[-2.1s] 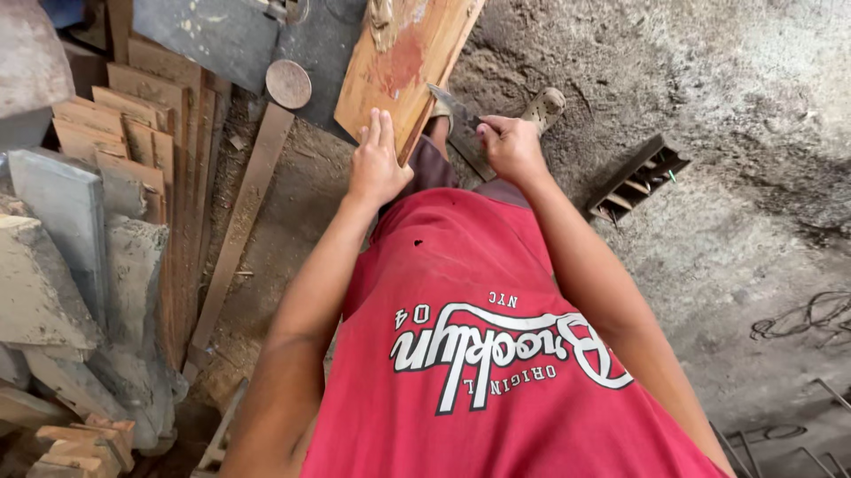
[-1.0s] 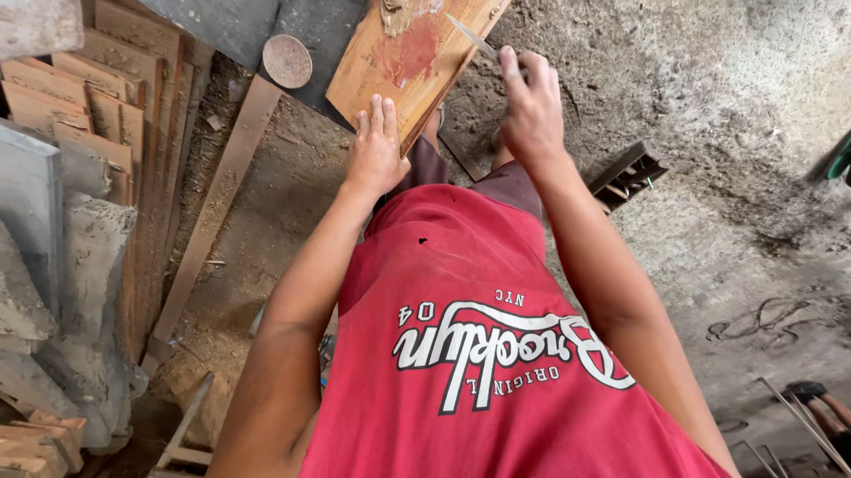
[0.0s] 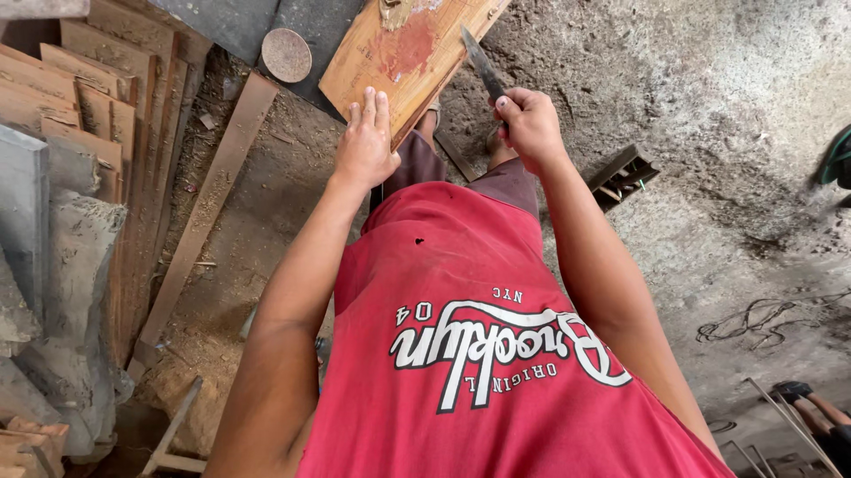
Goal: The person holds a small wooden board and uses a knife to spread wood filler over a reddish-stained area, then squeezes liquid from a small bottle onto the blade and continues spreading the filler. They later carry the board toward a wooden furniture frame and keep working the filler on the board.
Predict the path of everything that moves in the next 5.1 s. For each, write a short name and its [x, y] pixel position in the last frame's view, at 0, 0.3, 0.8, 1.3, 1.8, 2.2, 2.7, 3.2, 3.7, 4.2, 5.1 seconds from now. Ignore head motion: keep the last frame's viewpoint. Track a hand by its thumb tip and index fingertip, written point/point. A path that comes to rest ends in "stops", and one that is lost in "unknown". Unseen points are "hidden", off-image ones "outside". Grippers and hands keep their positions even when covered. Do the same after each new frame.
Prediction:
dark-bladed knife: [488, 74] [508, 75] [507, 87] [544, 92] [544, 48] [520, 75] outside outside outside outside outside
wooden board with filler and red stain: [407, 42] [405, 45] [406, 37] [415, 37] [419, 44] [427, 38] [433, 6] [440, 6] [439, 5] [439, 3] outside
left hand: [393, 147]/[381, 81] [392, 149]/[380, 82] [386, 145]/[377, 79] [396, 144]/[384, 78] [401, 133]/[390, 80] [408, 127]/[397, 75] [421, 113]/[409, 52] [411, 87]/[417, 42] stops
right hand: [497, 100]/[490, 107] [516, 106]/[508, 105] [527, 123]/[524, 94] [559, 116]/[553, 96] [567, 71]/[561, 47] [552, 83]/[539, 65] [507, 13]/outside outside outside outside outside

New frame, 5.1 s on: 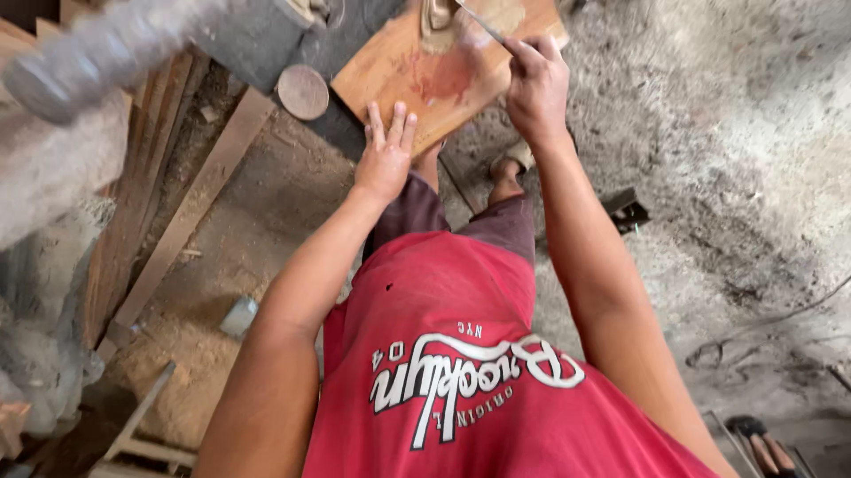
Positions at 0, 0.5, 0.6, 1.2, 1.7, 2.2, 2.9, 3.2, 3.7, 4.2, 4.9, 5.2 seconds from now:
dark-bladed knife: [492, 31] [528, 25] [524, 27] [502, 36] [525, 46] [549, 51] [532, 67] [519, 61] [458, 80] [455, 84] [500, 55] [490, 56]
right hand: [506, 37]/[493, 14] [540, 11]/outside unknown

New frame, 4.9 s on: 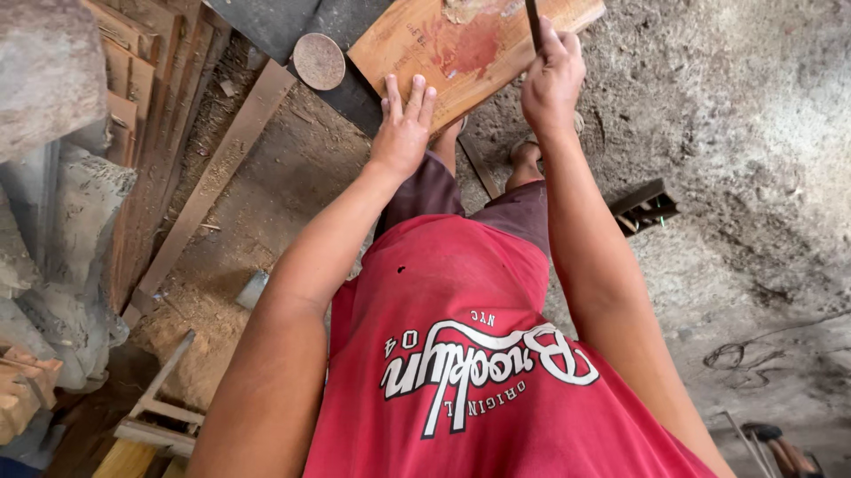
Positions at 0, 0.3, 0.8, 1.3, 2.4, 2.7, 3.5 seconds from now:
dark-bladed knife: [535, 24] [523, 25] [494, 57] [483, 48] [541, 7] [546, 1] [579, 83]
left hand: [429, 110]/[441, 65] [429, 109]/[441, 66] [430, 111]/[439, 67] [431, 109]/[443, 66] [429, 115]/[442, 70] [430, 114]/[442, 71] [434, 147]/[423, 76]
right hand: [545, 25]/outside [541, 49]/outside [508, 68]/[496, 31] [504, 56]/[492, 21] [565, 1]/outside [564, 3]/outside [572, 102]/[581, 72]

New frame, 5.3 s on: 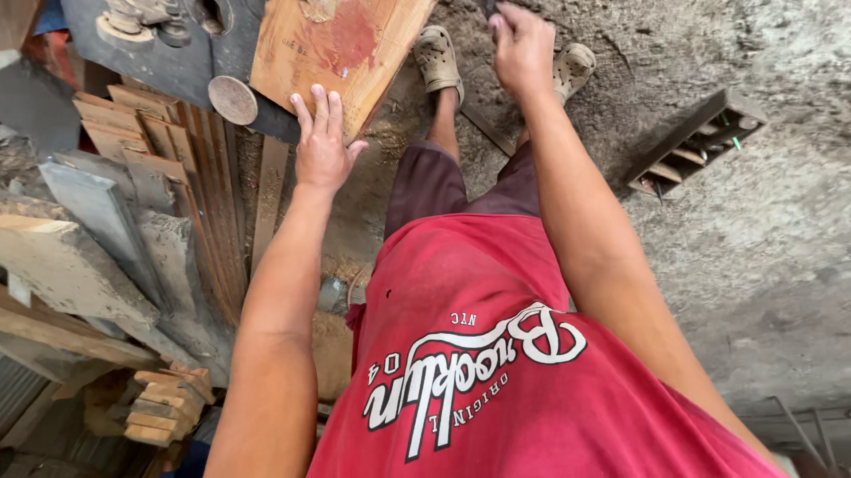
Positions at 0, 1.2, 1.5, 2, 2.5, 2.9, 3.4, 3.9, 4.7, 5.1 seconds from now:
dark-bladed knife: [488, 8] [436, 59] [493, 19] [464, 62] outside outside [625, 1] outside outside outside
wooden board with filler and red stain: [340, 36] [343, 29] [341, 34] [345, 24] [344, 19] [340, 15] outside [330, 31] [325, 40] [331, 11]
left hand: [370, 145]/[334, 83] [373, 144]/[336, 78] [375, 140]/[338, 74] [375, 141]/[338, 75] [375, 137]/[338, 71] [375, 134]/[334, 72] [376, 127]/[339, 77] [370, 158]/[336, 125] [375, 169]/[340, 139] [377, 133]/[343, 84]
right hand: outside [443, 60]/[442, 60] [507, 32]/[497, 12] [480, 70]/[464, 45] [400, 13]/outside [451, 11]/outside [590, 19]/[610, 9] outside outside outside

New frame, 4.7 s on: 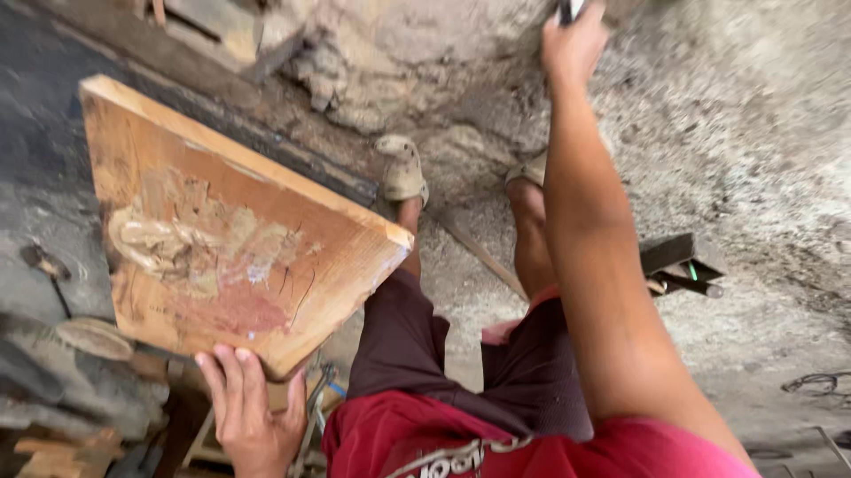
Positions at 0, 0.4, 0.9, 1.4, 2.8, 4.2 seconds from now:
dark-bladed knife: [564, 12] [620, 240] outside outside outside outside
wooden board with filler and red stain: [229, 239] [226, 246] [205, 306] stops
small white squeeze tube: [576, 7] [577, 238] [395, 470] outside outside outside
left hand: [298, 376]/[248, 355] [300, 350]/[249, 313] outside/[362, 465] outside outside outside
right hand: outside [591, 259]/[617, 230] outside/[455, 471] outside outside outside

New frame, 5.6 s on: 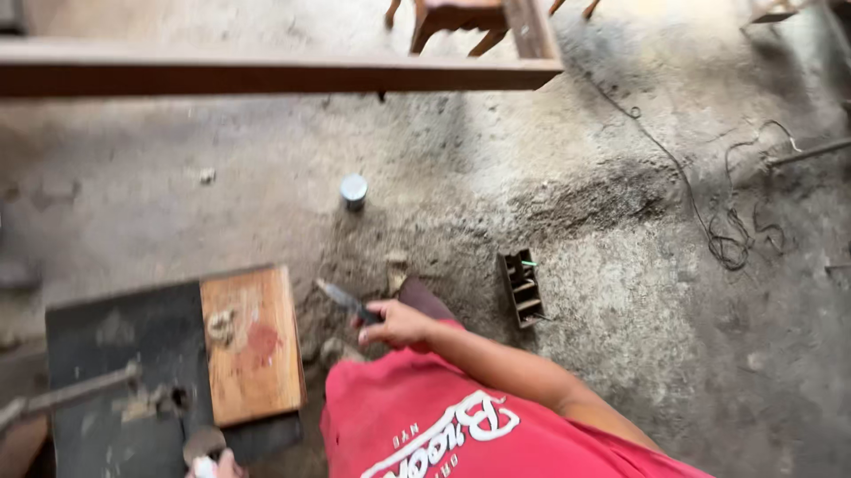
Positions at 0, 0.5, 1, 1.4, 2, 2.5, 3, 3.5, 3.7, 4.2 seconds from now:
small white squeeze tube: [203, 467] outside [149, 466] [149, 467] [258, 424] [277, 317] [298, 321] stops
small black tube cap: hidden [199, 470] [149, 458] [153, 460] [122, 457] hidden hidden hidden hidden hidden
left hand: [228, 406]/[213, 412] [213, 456]/[186, 466] [163, 448]/[135, 459] [163, 450]/[127, 461] [247, 408]/[248, 392] [289, 320]/[288, 309] [309, 326]/[309, 317] [307, 322]/[305, 318] [306, 318]/[306, 317] [307, 316]/[312, 312]
right hand: [361, 338]/[356, 327] [368, 323]/[361, 313] [376, 331]/[370, 321] [369, 343]/[366, 333] [353, 342]/[351, 337] [372, 345]/[368, 333] [373, 342]/[371, 329] [391, 334]/[369, 320] stops

